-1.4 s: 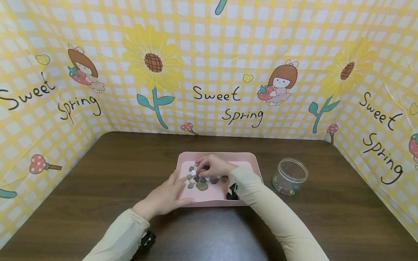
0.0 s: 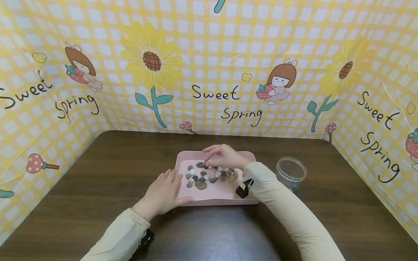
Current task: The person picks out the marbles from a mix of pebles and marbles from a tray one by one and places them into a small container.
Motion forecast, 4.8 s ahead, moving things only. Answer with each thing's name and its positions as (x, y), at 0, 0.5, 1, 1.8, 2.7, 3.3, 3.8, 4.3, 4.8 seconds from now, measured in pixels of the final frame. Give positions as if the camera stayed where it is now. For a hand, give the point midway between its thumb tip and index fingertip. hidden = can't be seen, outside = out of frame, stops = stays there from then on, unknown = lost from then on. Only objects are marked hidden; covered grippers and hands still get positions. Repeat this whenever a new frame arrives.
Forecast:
small dark glass marble: (204, 162) (212, 159) (219, 158) (239, 155) (266, 156) (281, 160) (291, 161) (295, 164) hidden
right hand: (199, 162) (206, 158) (213, 156) (232, 156) (259, 157) (274, 160) (283, 162) (287, 164) unknown

